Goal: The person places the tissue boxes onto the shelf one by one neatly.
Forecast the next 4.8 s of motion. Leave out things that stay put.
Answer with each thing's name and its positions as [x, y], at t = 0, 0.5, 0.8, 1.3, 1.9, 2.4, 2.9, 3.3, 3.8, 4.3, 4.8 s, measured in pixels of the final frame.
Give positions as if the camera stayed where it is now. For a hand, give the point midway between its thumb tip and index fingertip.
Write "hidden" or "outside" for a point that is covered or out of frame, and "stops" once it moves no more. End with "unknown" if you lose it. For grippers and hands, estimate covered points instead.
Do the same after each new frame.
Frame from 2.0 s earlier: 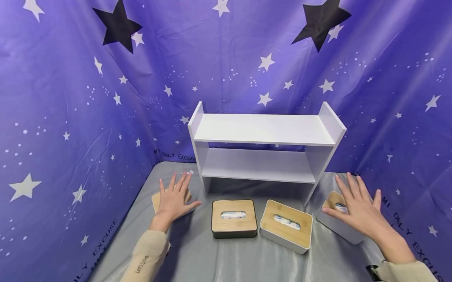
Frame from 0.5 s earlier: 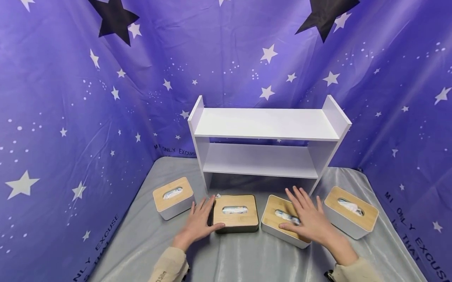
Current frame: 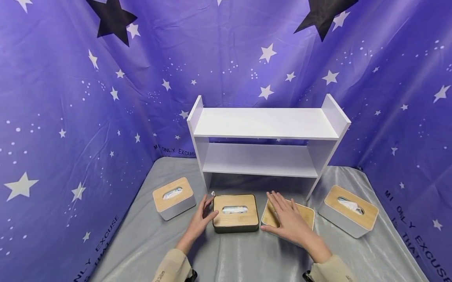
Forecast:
dark green tissue box with wooden lid: [235, 213] [235, 213] [235, 213] [234, 212] [234, 211] [232, 208] [235, 200] [240, 189] [240, 178] [237, 170] [233, 166]
small white tag with string: [213, 193] hidden hidden hidden hidden hidden [210, 185] [212, 175] [212, 164] [210, 158] hidden
left hand: [214, 204] [217, 209] [219, 213] [219, 215] [219, 216] [216, 210] [218, 201] [220, 190] [221, 179] [220, 172] [215, 166]
right hand: [268, 212] [255, 215] [259, 223] [257, 227] [256, 224] [255, 220] [263, 209] [269, 200] [271, 188] [265, 179] [261, 172]

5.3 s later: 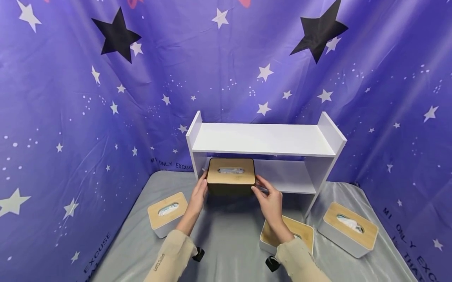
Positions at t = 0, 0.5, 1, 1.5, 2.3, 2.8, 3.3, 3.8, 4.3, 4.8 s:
small white tag with string: hidden hidden hidden hidden [218, 196] [231, 217] [245, 240] stops
left hand: [208, 176] [209, 176] [207, 179] [206, 181] [219, 198] [244, 214] [257, 224] [265, 229] [267, 233] [268, 234]
right hand: [258, 182] [255, 180] [254, 178] [253, 176] [261, 181] [283, 195] [314, 220] [324, 235] [318, 242] [314, 246]

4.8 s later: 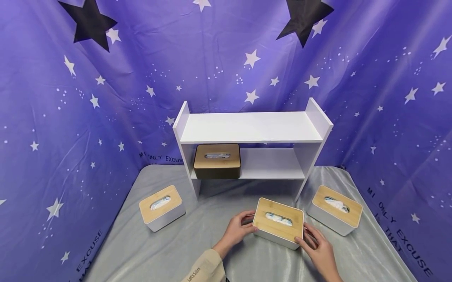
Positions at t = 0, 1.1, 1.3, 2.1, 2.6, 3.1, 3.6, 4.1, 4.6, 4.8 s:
white tissue box with wooden lid: [278, 222] [278, 223] [278, 223] [280, 215] [281, 209] [280, 202] [279, 194] [278, 185] [275, 178] [275, 176]
left hand: [260, 222] [260, 223] [260, 223] [260, 215] [260, 209] [258, 204] [257, 197] [255, 188] [254, 181] [254, 179]
right hand: [304, 230] [302, 234] [303, 233] [307, 225] [309, 219] [309, 213] [310, 205] [308, 194] [305, 184] [304, 182]

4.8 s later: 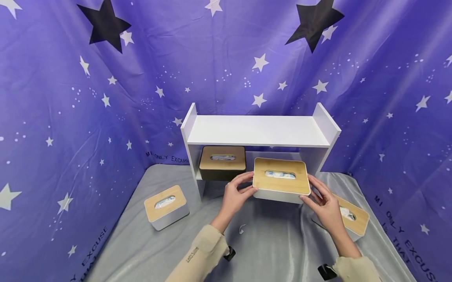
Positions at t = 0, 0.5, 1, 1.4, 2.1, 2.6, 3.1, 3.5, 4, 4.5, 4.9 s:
white tissue box with wooden lid: [281, 179] [281, 177] [281, 175] [280, 174] [280, 172] [280, 171] [280, 170] [279, 169] [280, 167] stops
left hand: [259, 182] [261, 180] [261, 177] [261, 176] [261, 177] [262, 177] [263, 177] stops
right hand: [309, 187] [309, 183] [308, 180] [308, 179] [308, 179] [307, 178] [308, 178] [308, 178] [308, 177] [307, 175] [305, 175]

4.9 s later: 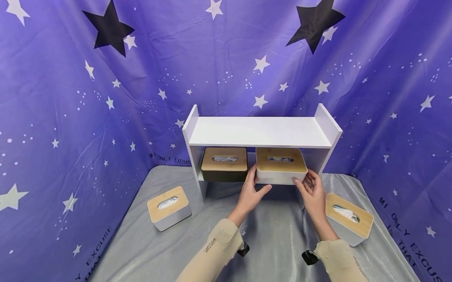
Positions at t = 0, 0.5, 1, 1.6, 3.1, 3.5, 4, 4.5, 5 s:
right hand: [307, 176] [306, 179] [304, 186] [300, 193] [270, 203] [264, 204] [258, 206] [254, 207] [248, 209]

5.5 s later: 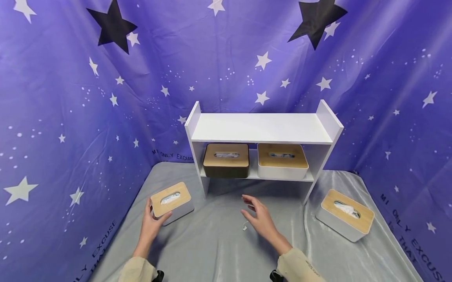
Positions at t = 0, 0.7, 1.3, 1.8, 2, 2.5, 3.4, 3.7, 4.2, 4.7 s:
gray tissue box with wooden lid: [172, 203] [172, 203] [179, 203] [182, 204] [182, 204] [182, 205] [184, 204] [186, 203] [191, 198] [194, 194]
left hand: [160, 205] [160, 208] [167, 207] [169, 208] [169, 208] [167, 210] [168, 210] [170, 209] [173, 204] [175, 198]
right hand: [245, 205] [236, 208] [216, 206] [205, 208] [203, 209] [198, 209] [203, 209] [207, 207] [213, 201] [218, 198]

